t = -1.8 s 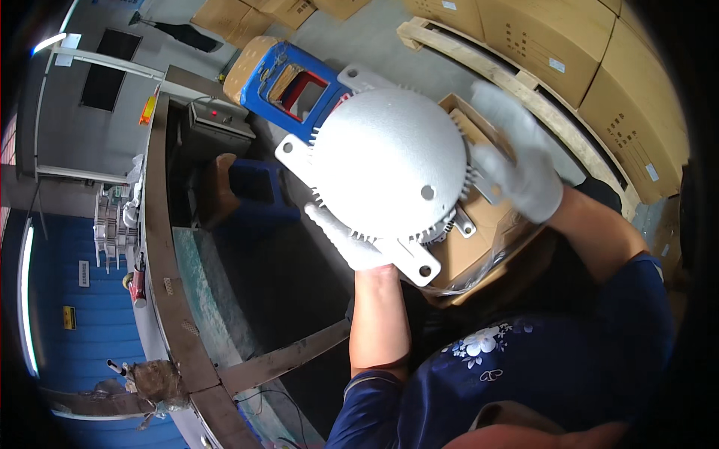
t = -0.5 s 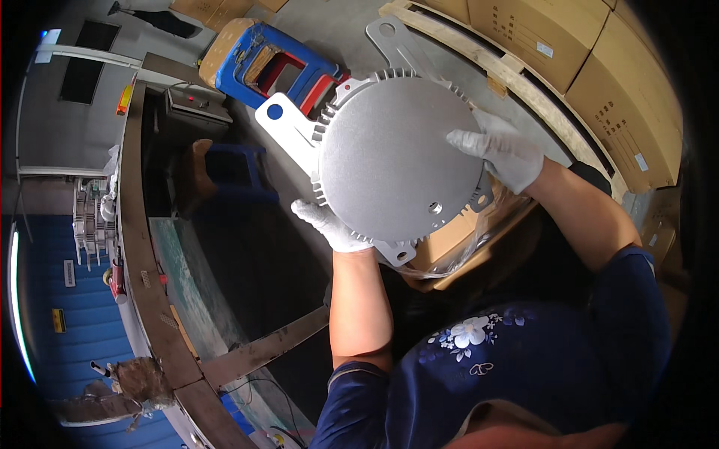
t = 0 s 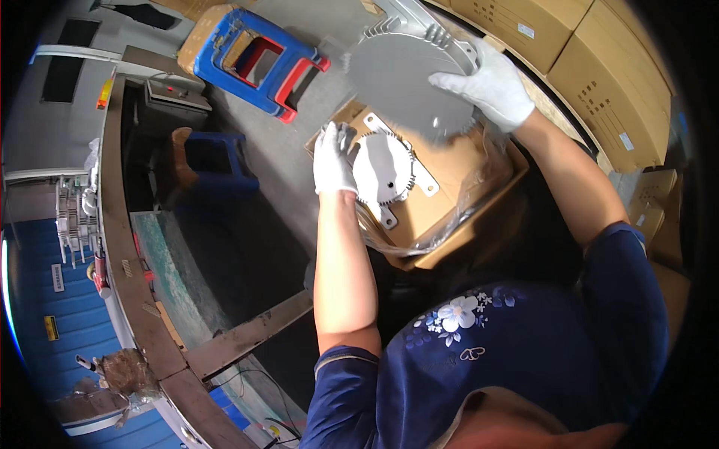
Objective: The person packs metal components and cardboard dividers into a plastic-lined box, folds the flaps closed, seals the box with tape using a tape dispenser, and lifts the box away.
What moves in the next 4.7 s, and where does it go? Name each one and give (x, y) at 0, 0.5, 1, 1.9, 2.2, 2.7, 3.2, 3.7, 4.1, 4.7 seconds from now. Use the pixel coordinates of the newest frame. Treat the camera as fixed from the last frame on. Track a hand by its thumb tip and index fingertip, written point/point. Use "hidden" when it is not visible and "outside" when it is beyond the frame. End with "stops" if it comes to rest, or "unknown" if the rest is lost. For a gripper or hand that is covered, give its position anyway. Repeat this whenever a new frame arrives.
round finned metal housing: (410, 84) (442, 113) (433, 119) (428, 118) stops
round finned metal housing: (380, 167) (381, 166) (378, 171) (392, 187) (388, 184) stops
clear plastic liner bag: (438, 219) (438, 219) (438, 219) (438, 219) (438, 219) (449, 206) (520, 175) (399, 163) (370, 140) (374, 121)
left hand: (338, 122)/(347, 118) (431, 174)/(425, 159) (423, 181)/(424, 170) (385, 156)/(369, 151) (386, 160)/(364, 146) (479, 204)/(465, 189) (449, 179)/(443, 169) (303, 193)/(303, 201) (329, 185)/(339, 181) (317, 179)/(325, 182)
right hand: (439, 81)/(446, 53) (447, 95)/(459, 83) (444, 95)/(443, 97) (455, 156)/(433, 121) (446, 148)/(429, 113) (501, 140)/(493, 136) (490, 113)/(487, 111) (456, 65)/(465, 74) (442, 63)/(440, 72) (458, 77)/(460, 78)

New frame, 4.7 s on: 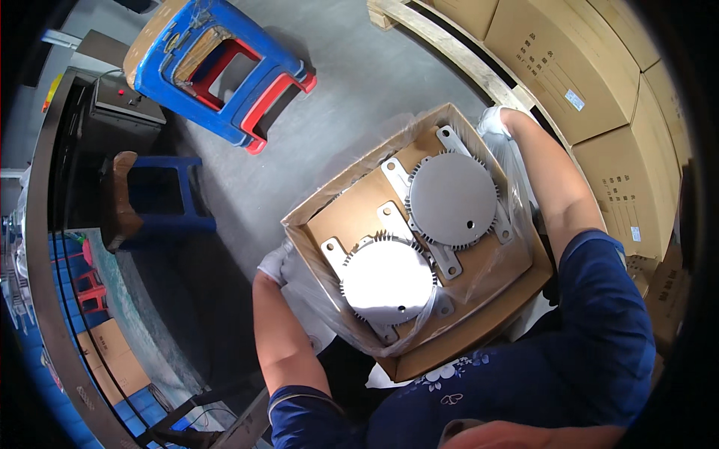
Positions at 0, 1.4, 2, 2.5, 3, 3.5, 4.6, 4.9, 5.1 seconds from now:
clear plastic liner bag: (416, 247) (382, 150) (413, 168) (493, 388) (500, 351) (472, 353) (509, 381) (515, 415) (515, 415)
left hand: (291, 236)/(300, 238) (271, 166)/(288, 164) (242, 233)/(240, 210) (340, 340)/(348, 329) (409, 284)/(413, 278) (420, 267)/(421, 256) (457, 288)/(451, 261) (483, 327)/(472, 304) (470, 322)/(465, 301)
right hand: (483, 135)/(482, 134) (416, 80)/(410, 86) (485, 60)/(477, 49) (530, 233)/(522, 226) (443, 298)/(442, 288) (465, 290)/(462, 279) (548, 166)/(537, 173) (539, 221)/(531, 228) (537, 216)/(529, 222)

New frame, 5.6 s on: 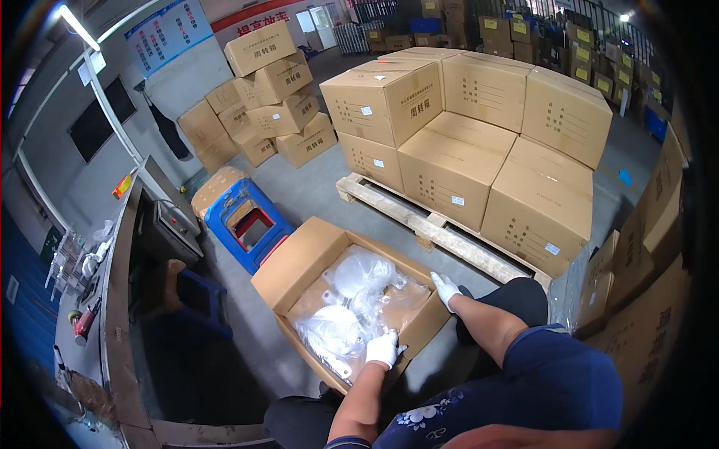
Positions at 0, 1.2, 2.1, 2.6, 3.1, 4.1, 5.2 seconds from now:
cardboard packing box: (359, 309) (357, 318) (357, 309) (361, 310) (349, 320) (345, 322) (363, 306)
left hand: (407, 349)/(395, 339) (283, 345)/(288, 347) (251, 295)/(265, 300) (345, 330)/(325, 313) (368, 334)/(344, 319) (328, 404)/(330, 394) (391, 337)/(388, 333)
right hand: (435, 275)/(441, 280) (398, 321)/(396, 293) (381, 343)/(378, 321) (379, 336)/(376, 322) (468, 271)/(454, 278) (398, 294)/(411, 269) (392, 329)/(391, 308)

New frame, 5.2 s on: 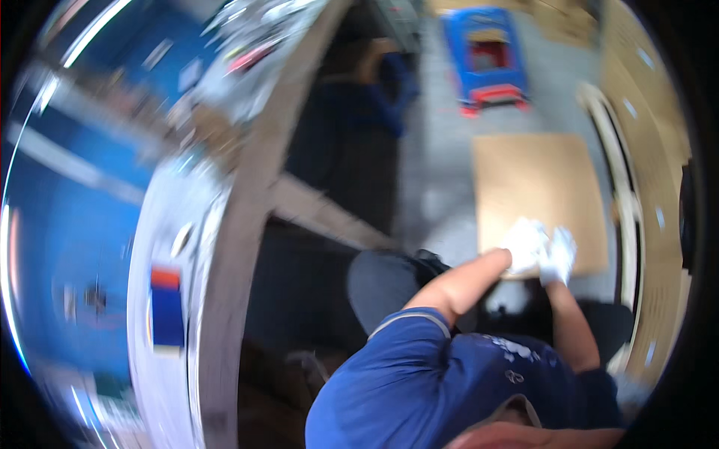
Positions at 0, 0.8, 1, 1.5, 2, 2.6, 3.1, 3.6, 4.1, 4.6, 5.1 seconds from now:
blue and orange tape dispenser: (166, 309) (166, 306) (151, 304) (421, 178) (547, 197) (558, 201) (559, 194) (539, 134) (569, 157) (543, 170) (549, 179)
left hand: (539, 255)/(539, 249) (181, 322)/(149, 317) (173, 317)/(150, 311) (440, 232)/(422, 208) (548, 214)/(545, 202) (525, 140)/(519, 121) (526, 141)/(514, 142) (521, 141)/(515, 149) (527, 139)/(516, 147) (531, 142)/(526, 145) (538, 136)/(533, 145)
right hand: (542, 247)/(557, 231) (544, 247)/(551, 227) (534, 245)/(541, 225) (534, 250)/(543, 232) (541, 245)/(553, 230) (563, 198)/(560, 201) (566, 188)/(564, 190) (541, 127)/(542, 133) (569, 151)/(577, 144) (539, 186)/(554, 158) (542, 196)/(555, 171)

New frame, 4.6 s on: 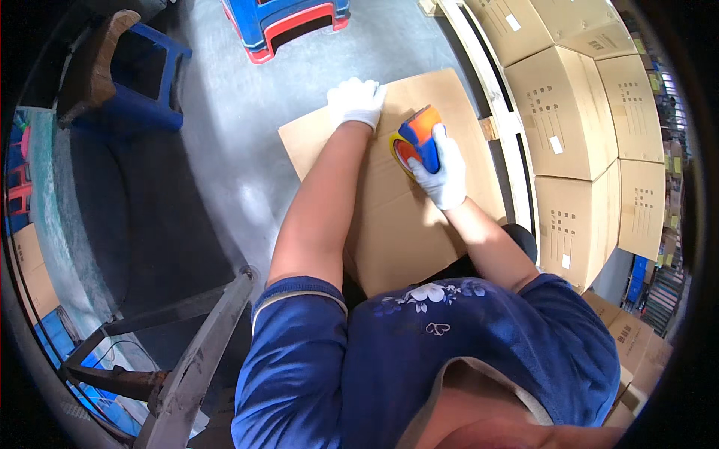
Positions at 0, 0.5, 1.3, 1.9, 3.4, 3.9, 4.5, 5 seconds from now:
blue and orange tape dispenser: (417, 141) (427, 152) (422, 139) (401, 141) (396, 132) (403, 145) (453, 295) (433, 285)
left hand: (383, 89)/(372, 92) (400, 89)/(386, 94) (406, 95)/(400, 99) (347, 49)/(332, 51) (380, 95)/(370, 103) (401, 81)/(374, 83) (465, 237)/(450, 205) (443, 249)/(444, 222)
right hand: (411, 161)/(435, 125) (418, 172)/(439, 144) (418, 170)/(438, 127) (401, 165)/(412, 125) (399, 146)/(404, 120) (399, 149)/(402, 138) (451, 316)/(463, 284) (431, 295)/(434, 284)

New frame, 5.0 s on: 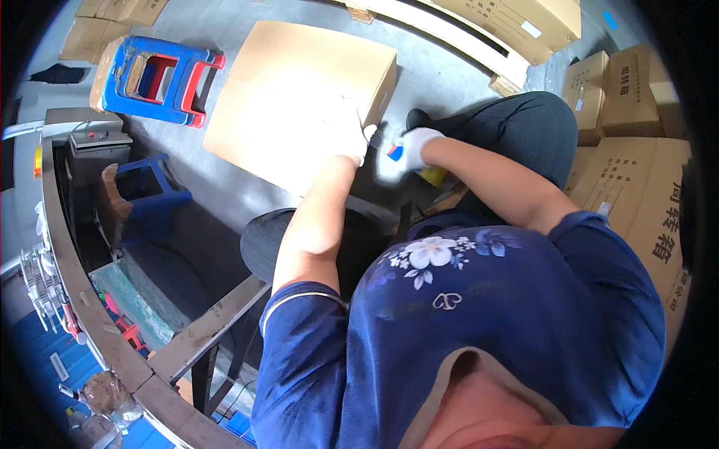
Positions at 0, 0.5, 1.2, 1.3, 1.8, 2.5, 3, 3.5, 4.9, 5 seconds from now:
blue and orange tape dispenser: (407, 157) (383, 150) (419, 94) (413, 73) (226, 285) outside outside hidden hidden hidden
left hand: (373, 121)/(352, 102) (357, 125)/(361, 123) (394, 193)/(397, 185) (390, 175)/(393, 169) (257, 309)/(229, 297) outside outside (346, 119)/(322, 106) (261, 69)/(252, 65) (300, 37)/(295, 43)
right hand: (404, 166)/(407, 156) (390, 165)/(380, 147) (415, 99)/(419, 90) (398, 81)/(406, 72) (318, 275)/(282, 258) (337, 191)/(328, 184) (339, 188)/(333, 180) (356, 83)/(357, 68) unknown

